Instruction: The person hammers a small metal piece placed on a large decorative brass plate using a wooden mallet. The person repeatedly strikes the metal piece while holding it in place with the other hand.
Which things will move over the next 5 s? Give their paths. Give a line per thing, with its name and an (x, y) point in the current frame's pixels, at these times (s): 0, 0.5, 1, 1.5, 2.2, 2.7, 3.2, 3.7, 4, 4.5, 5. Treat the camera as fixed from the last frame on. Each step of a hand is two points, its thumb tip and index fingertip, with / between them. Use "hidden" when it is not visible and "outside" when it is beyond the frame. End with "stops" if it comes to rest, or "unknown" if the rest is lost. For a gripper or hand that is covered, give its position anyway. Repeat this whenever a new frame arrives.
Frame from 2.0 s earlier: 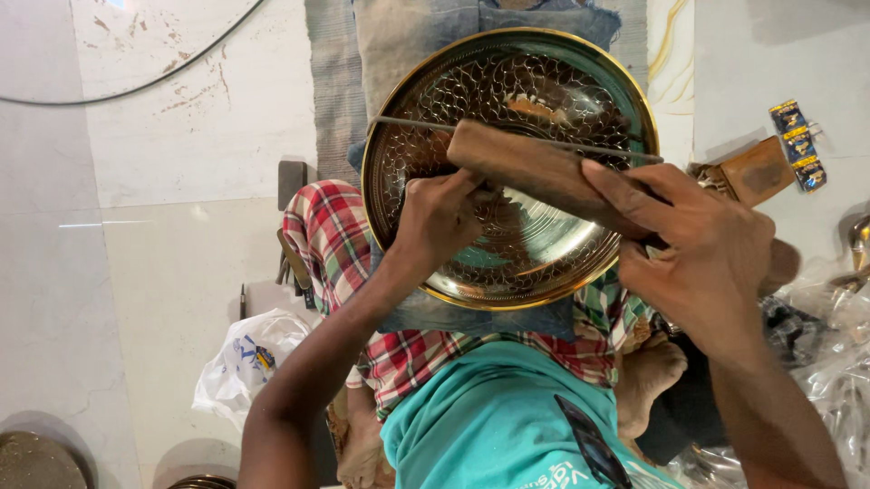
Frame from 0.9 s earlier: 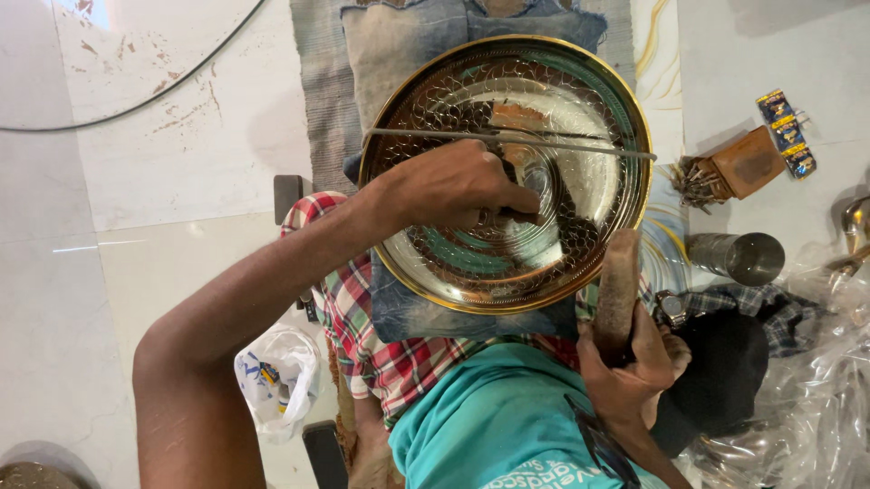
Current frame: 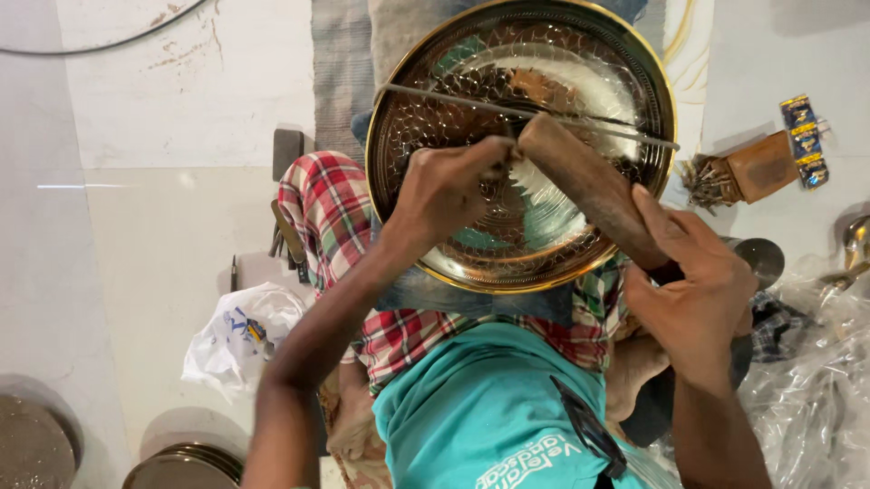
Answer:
decorative brass plate: (522, 143) (520, 138) (501, 134) stops
wooden mallet: (601, 198) (738, 175) (709, 127) (654, 239) (633, 244) (632, 232) (628, 210) (671, 174) (588, 156) (644, 223) (653, 199)
small metal chisel: (511, 152) (392, 169) (387, 106) (533, 148) (529, 139) (539, 170) (524, 174) (500, 177) (495, 183) (534, 182) (533, 182)
left hand: (488, 159)/(512, 151) (410, 176)/(398, 162) (396, 108)/(393, 92) (516, 159)/(538, 147) (520, 156)/(539, 132) (494, 169)/(544, 158) (492, 179)/(534, 168) (482, 180)/(499, 165) (474, 188)/(494, 175) (488, 195)/(537, 168) (486, 188)/(537, 171)
right hand: (635, 264)/(648, 193) (643, 212)/(682, 191) (646, 171)/(688, 133) (612, 273)/(626, 238) (596, 299)/(614, 276) (612, 290)/(655, 240) (669, 267)/(690, 203) (673, 252)/(715, 170) (682, 235)/(639, 147) (645, 294)/(672, 227) (665, 272)/(693, 203)

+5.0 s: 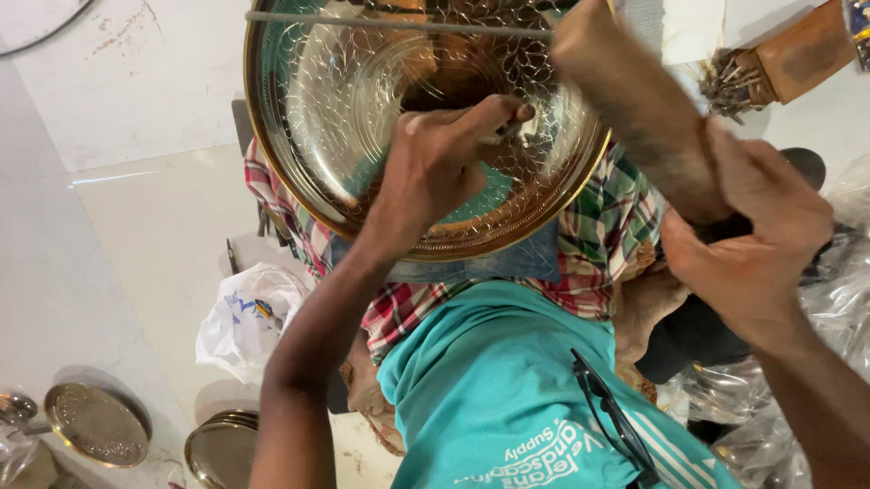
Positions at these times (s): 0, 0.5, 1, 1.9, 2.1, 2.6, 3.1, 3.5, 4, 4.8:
wooden mallet: (650, 122) (566, 121) (563, 124) (682, 177) (645, 179) (681, 153) (582, 124) (589, 120) (687, 130) (593, 97)
small metal chisel: (514, 120) (467, 151) (472, 155) (533, 143) (530, 143) (512, 129) (480, 142) (472, 147) (501, 137) (472, 155)
left hand: (463, 133)/(514, 106) (458, 146)/(461, 123) (466, 164)/(468, 119) (483, 144)/(545, 121) (475, 150)/(530, 130) (469, 137)/(513, 114) (467, 163)/(470, 110) (461, 162)/(465, 127) (458, 171)/(495, 127) (451, 155)/(462, 135)
right hand: (670, 206)/(697, 122) (685, 167)/(600, 77) (666, 187)/(594, 92) (635, 261)/(663, 199) (641, 258)/(673, 186) (647, 243)/(695, 177) (681, 183)/(641, 80) (714, 189)/(643, 104) (658, 227)/(697, 157) (659, 183)/(651, 80)

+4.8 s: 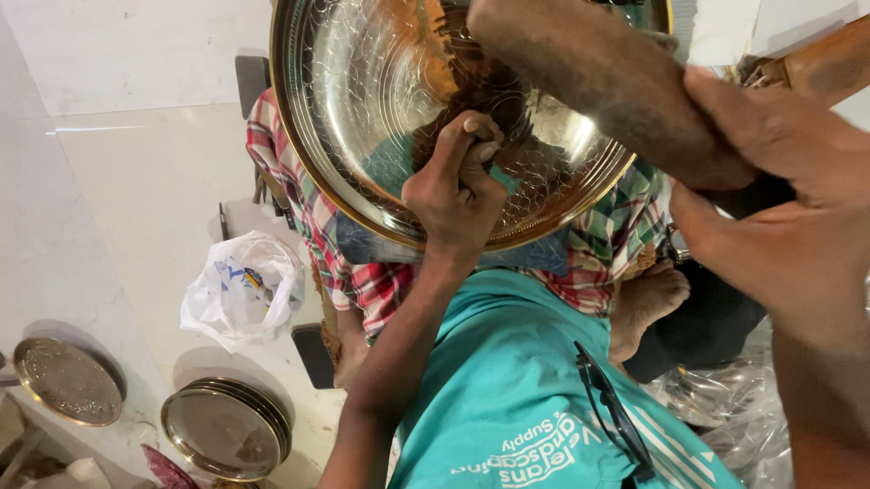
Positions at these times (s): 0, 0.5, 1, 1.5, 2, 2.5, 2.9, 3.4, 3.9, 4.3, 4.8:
wooden mallet: (625, 88) (666, 102) (669, 210) (626, 222) (666, 147) (608, 97) (615, 103) (605, 182) (607, 236) (611, 240) (648, 227)
small metal chisel: (488, 139) (504, 129) (544, 145) (526, 129) (529, 127) (486, 143) (482, 145) (515, 152) (538, 174) (539, 178) (366, 146)
left hand: (465, 136)/(481, 116) (478, 158)/(505, 120) (492, 148)/(546, 131) (509, 140)/(533, 110) (495, 145)/(528, 118) (476, 165)/(476, 126) (470, 168)/(474, 128) (489, 159)/(540, 145) (492, 161)/(540, 157) (483, 163)/(548, 160) (367, 133)/(368, 125)
right hand: (679, 185)/(691, 76) (691, 193)/(695, 82) (640, 265)/(680, 219) (612, 284)/(659, 226) (689, 225)/(711, 148) (719, 187)/(653, 88) (694, 196)/(677, 84) (647, 243)/(680, 181) (602, 290)/(654, 248) (610, 284)/(660, 245) (591, 261)/(612, 247)

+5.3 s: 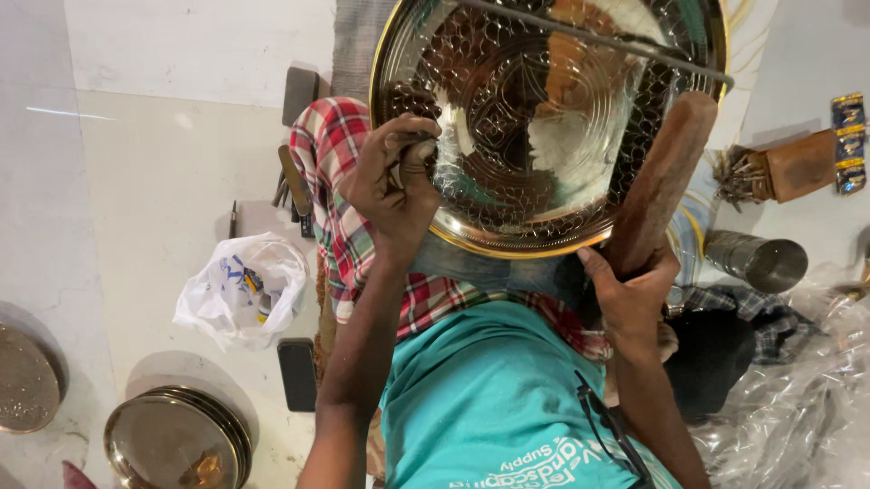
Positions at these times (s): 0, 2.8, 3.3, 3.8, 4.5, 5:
decorative brass plate: (546, 90) (540, 117) stops
wooden mallet: (658, 193) (665, 205) (672, 212) (702, 213) (693, 202) (666, 188)
small metal chisel: (415, 140) hidden (592, 136) (578, 138) (558, 140) (548, 144)
right hand: (585, 252)/(622, 230) (645, 284)/(704, 235) (639, 286)/(701, 241) (646, 280)/(693, 235) (646, 276)/(695, 206) (653, 262)/(694, 194)

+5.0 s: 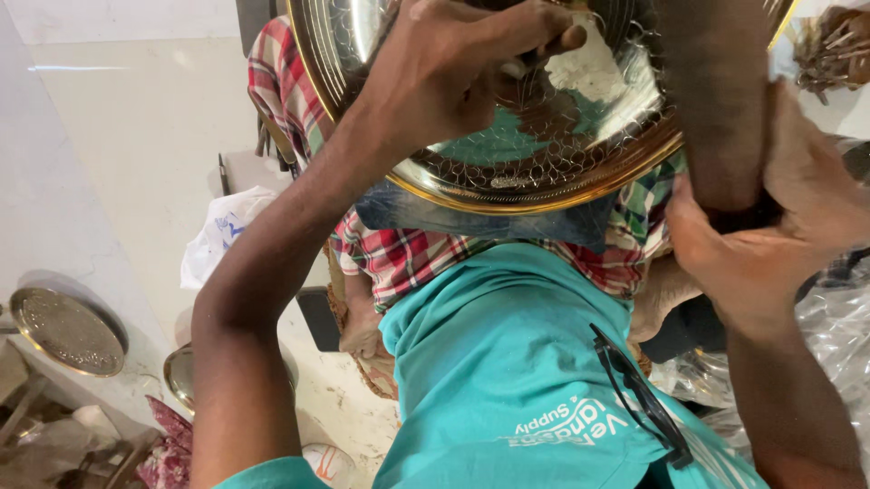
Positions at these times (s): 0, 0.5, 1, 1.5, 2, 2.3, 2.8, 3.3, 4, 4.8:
wooden mallet: (720, 88) (654, 77) (738, 65) (685, 88) (673, 86) (760, 56) (691, 48) (639, 60) (599, 60) (610, 50)
small metal chisel: (557, 45) (535, 49) (534, 58) (522, 18) (552, 35) (558, 42) (557, 55) (500, 103) (500, 127) (507, 117)
left hand: (478, 56)/(548, 36) (473, 73)/(537, 30) (471, 87)/(525, 39) (498, 24)/outside (487, 71)/(551, 1) (497, 71)/(558, 14) (497, 104)/(545, 30) (488, 119)/(505, 57) (489, 140)/(485, 75) (490, 145)/(493, 100)
right hand: (696, 187)/(759, 95) (686, 171)/(733, 58) (693, 158)/(743, 42) (661, 195)/(720, 103) (694, 175)/(744, 91) (742, 162)/(818, 49) (759, 147)/(772, 38) (769, 115)/(727, 26) (725, 119)/(643, 21) (736, 102)/outside

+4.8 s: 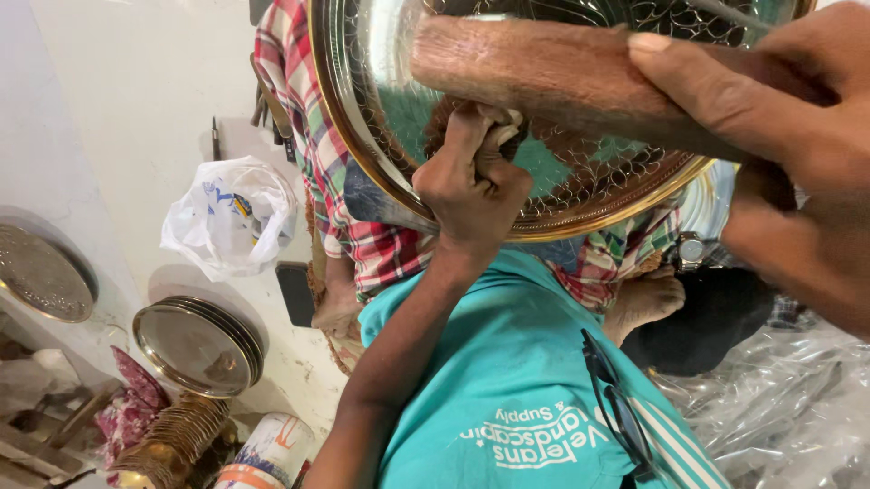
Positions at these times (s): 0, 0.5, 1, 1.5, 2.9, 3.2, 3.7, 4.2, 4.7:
decorative brass plate: (563, 24) (562, 14) outside (561, 4) (526, 22) (519, 15) stops
wooden mallet: (605, 84) (783, 156) (669, 118) (719, 148) outside outside (739, 252) (659, 174) (641, 136)
small metal chisel: (503, 126) (299, 83) outside (382, 85) (396, 79) (361, 102) outside (579, 12) (566, 46)
left hand: (484, 151)/(492, 108) (306, 84)/(305, 63) outside (415, 69)/(402, 67) (426, 42)/(416, 26) (366, 66)/(366, 59) outside (517, 12)/outside (540, 69)/(596, 40)
right hand: (711, 151)/(633, 42) (636, 212)/(687, 192) (589, 173)/(634, 149) (635, 181)/(653, 173) outside outside (596, 214)/(622, 208) (582, 237)/(618, 210) (623, 222)/(688, 173)

